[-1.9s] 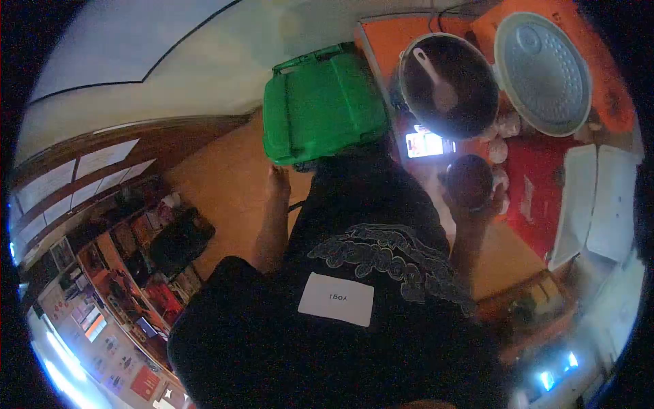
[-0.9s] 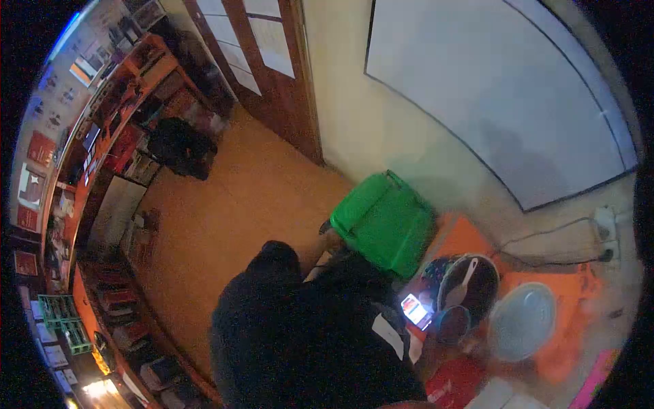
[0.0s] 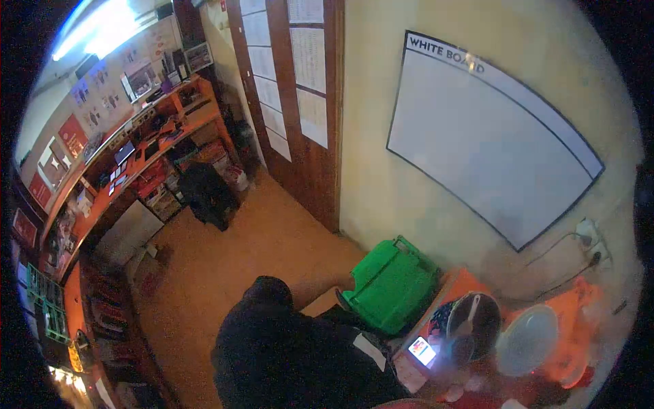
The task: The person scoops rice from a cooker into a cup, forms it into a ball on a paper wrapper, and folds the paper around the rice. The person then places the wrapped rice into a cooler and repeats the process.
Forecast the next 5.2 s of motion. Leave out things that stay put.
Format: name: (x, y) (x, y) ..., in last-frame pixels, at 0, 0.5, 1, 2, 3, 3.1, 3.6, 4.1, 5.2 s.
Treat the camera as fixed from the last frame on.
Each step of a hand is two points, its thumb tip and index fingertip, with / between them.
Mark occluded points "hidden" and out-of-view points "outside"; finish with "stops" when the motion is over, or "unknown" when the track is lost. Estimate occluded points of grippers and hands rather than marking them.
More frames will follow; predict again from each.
white rice paddle: (468, 321) (468, 321) (468, 321) (489, 336) (480, 327) (478, 331) (469, 331) (489, 318) (480, 328)
small blue cup: (459, 348) (469, 351) (486, 359) (488, 347) (473, 369) (459, 369) (460, 370) (480, 360) (485, 335)
left hand: (363, 289)/(362, 289) (367, 299)/(368, 299) (424, 308)/(428, 305) (482, 329)/(487, 332) (483, 323)/(487, 326) (482, 328)/(485, 330) (469, 326)/(474, 332) (490, 305)/(500, 315) (477, 317)/(479, 322)
right hand: (446, 330)/(438, 322) (449, 336)/(444, 327) (474, 350)/(478, 345) (492, 348)/(495, 346) (481, 370)/(480, 364) (473, 377)/(467, 365) (472, 380)/(470, 362) (489, 366)/(488, 357) (494, 336)/(495, 334)

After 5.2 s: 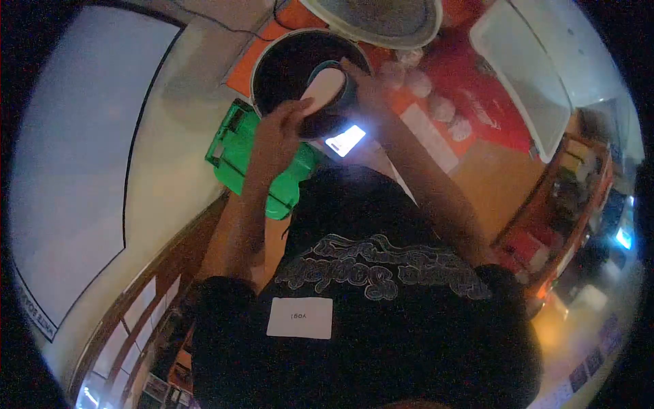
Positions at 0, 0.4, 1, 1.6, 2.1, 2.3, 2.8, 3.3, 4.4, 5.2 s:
white rice paddle: (320, 94) (304, 88) (296, 67) (329, 77) (318, 92) (296, 75) (277, 66) (300, 82) (291, 80) (298, 81)
small blue cup: (335, 88) (331, 90) (366, 118) (380, 126) (384, 110) (362, 87) (331, 75) (325, 79) (333, 86) (332, 84)
left hand: (297, 114)/(308, 102) (295, 110)/(301, 100) (281, 74)/(281, 59) (315, 84)/(319, 72) (308, 103)/(308, 86) (289, 97)/(283, 77) (275, 105)/(274, 83) (280, 115)/(290, 98) (273, 113)/(277, 94) (278, 117)/(286, 98)
right hand: (339, 73)/(335, 61) (332, 99)/(330, 65) (382, 98)/(364, 95) (378, 122)/(374, 109) (405, 92)/(384, 88) (359, 108)/(371, 72) (359, 64)/(340, 55) (339, 78)/(333, 62) (350, 60)/(329, 58) (336, 88)/(336, 64)

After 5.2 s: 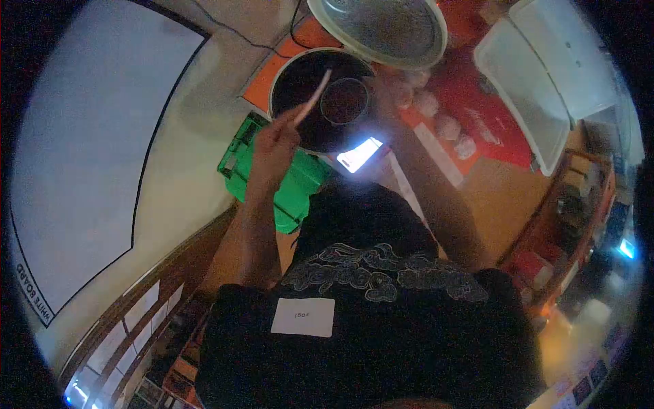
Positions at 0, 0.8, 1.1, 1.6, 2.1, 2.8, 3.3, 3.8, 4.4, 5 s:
white rice paddle: (314, 97) (310, 88) (323, 96) (304, 88) (309, 110) (323, 117) stops
small blue cup: (345, 101) (339, 90) (348, 96) (349, 107) (428, 144) (421, 182) (412, 177) (413, 179) (407, 106) (408, 109)
printed paper wrapper: (430, 161) (430, 161) (430, 161) (430, 161) (430, 161) (430, 161) (430, 161) (430, 161) (430, 161) (449, 203)
dark rice ball: (345, 101) (340, 90) (349, 96) (349, 107) (437, 148) hidden hidden hidden hidden (420, 187)
left hand: (296, 129)/(304, 111) (297, 123)/(303, 103) (311, 132)/(320, 114) (300, 115)/(304, 101) (320, 123)/(314, 108) (421, 204)/(437, 172) (406, 193)/(417, 165) (399, 190)/(410, 158) (388, 184)/(399, 155) (395, 201)/(401, 192)
right hand: (349, 105)/(349, 83) (347, 89)/(348, 70) (364, 79)/(359, 70) (362, 89)/(354, 79) (440, 150)/(423, 132) (431, 186)/(439, 175) (416, 184)/(421, 170) (414, 192)/(426, 172) (420, 119)/(429, 106) (420, 210)/(423, 206)

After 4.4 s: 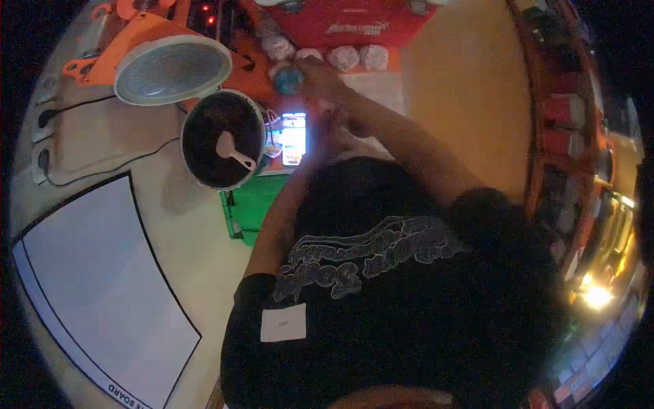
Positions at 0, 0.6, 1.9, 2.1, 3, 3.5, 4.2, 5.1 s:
printed paper wrapper: (368, 104) (365, 118) (367, 146) (371, 146) (349, 139) (355, 143) (375, 138) (356, 138)
left hand: (349, 145)/(335, 115) (354, 156)/(353, 144) (358, 132)/(347, 131) (359, 134)/(347, 132) (320, 131)/(308, 118) (358, 90)/(356, 80) (347, 149)/(346, 143) (336, 143)/(339, 136)
right hand: (294, 80)/(292, 63) (391, 143)/(391, 138) (393, 140)/(399, 130) (402, 137)/(411, 126) (369, 159)/(362, 140) (369, 160)/(360, 142) (392, 140)/(396, 133) (357, 147)/(354, 138)

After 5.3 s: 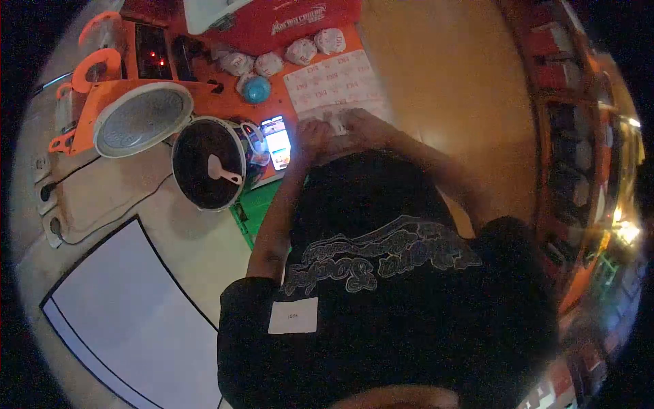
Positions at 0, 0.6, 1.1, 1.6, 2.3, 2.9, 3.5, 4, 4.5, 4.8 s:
printed paper wrapper: (336, 123) (340, 120) (338, 119) (341, 121) (321, 107) (318, 95) outside outside outside outside
left hand: (328, 135)/(326, 127) (326, 130)/(325, 123) (323, 122)/(316, 116) (324, 124)/(321, 114) (329, 118)/(319, 98) (304, 107)/(295, 96) (275, 117)/(262, 101) (296, 99)/(286, 89) (284, 101)/(274, 91) (238, 111)/(231, 108)
right hand: (349, 138)/(347, 124) (357, 115)/(359, 117) (356, 114)/(356, 114) (361, 123)/(362, 115) (328, 98)/(323, 95) (319, 78)/(309, 86) outside outside outside outside

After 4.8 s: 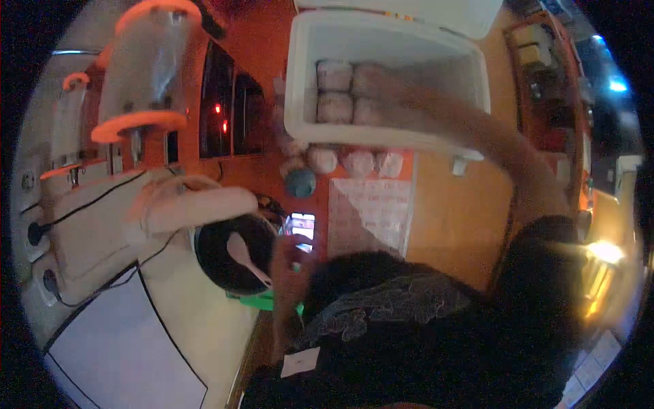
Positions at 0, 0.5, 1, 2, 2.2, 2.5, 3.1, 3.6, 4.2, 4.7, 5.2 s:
white rice paddle: (245, 258) (243, 251) (223, 258) (236, 253) (237, 245) (231, 250) (217, 269) (218, 283) (230, 290) (212, 273) (200, 276)
small blue cup: (300, 182) (300, 182) (303, 209) (298, 262) (299, 251) (289, 247) (236, 256) (239, 256) (236, 258) (230, 266) (224, 279)
left hand: (310, 251)/(300, 239) (254, 256)/(234, 249) (215, 274)/(211, 261) (242, 259)/(245, 247) (234, 254)/(236, 245) (226, 260)/(228, 253) (219, 291)/(210, 274) (221, 308)/(215, 295) (227, 312)/(225, 298) (241, 292)/(195, 276) (235, 292)/(199, 280)
right hand: (364, 67)/(348, 76) (317, 203)/(307, 191) (306, 211)/(296, 206) (293, 269)/(282, 247) (298, 257)/(289, 242) (291, 250)/(281, 230) (224, 252)/(221, 244) (228, 250)/(215, 253) (230, 251)/(220, 259) (226, 255)/(214, 257) (228, 250)/(218, 243)

